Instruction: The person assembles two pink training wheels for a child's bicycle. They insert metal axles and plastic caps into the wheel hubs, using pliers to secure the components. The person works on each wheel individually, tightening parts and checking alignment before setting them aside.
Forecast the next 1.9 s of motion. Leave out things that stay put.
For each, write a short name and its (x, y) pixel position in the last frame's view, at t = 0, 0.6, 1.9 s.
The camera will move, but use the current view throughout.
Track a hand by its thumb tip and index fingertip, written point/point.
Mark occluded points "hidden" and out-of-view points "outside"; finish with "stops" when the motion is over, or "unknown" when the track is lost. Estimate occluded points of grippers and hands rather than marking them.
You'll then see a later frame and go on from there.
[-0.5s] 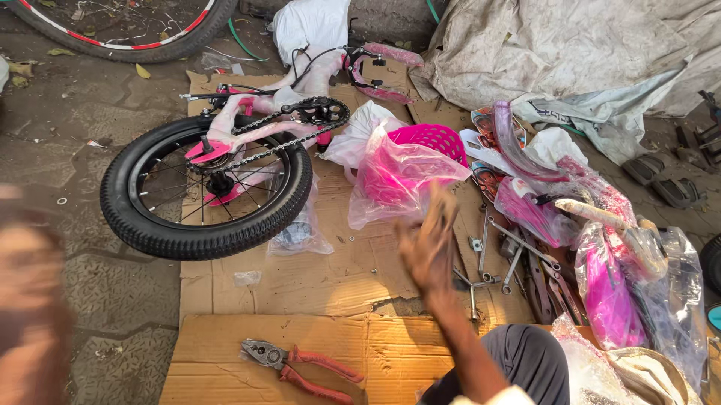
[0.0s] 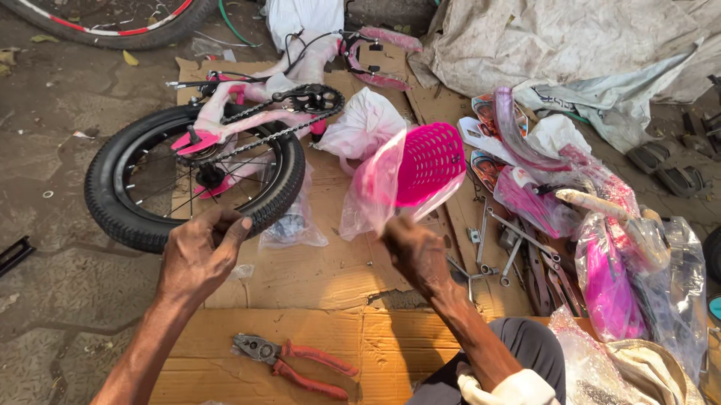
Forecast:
pink basket in a clear plastic bag: (410, 174) (410, 205) (447, 154)
left hand: (245, 219)/(237, 220) (241, 219)/(232, 220) (216, 237)/(223, 208)
right hand: (391, 226)/(393, 228) (443, 204)/(490, 195) (447, 164)/(449, 165)

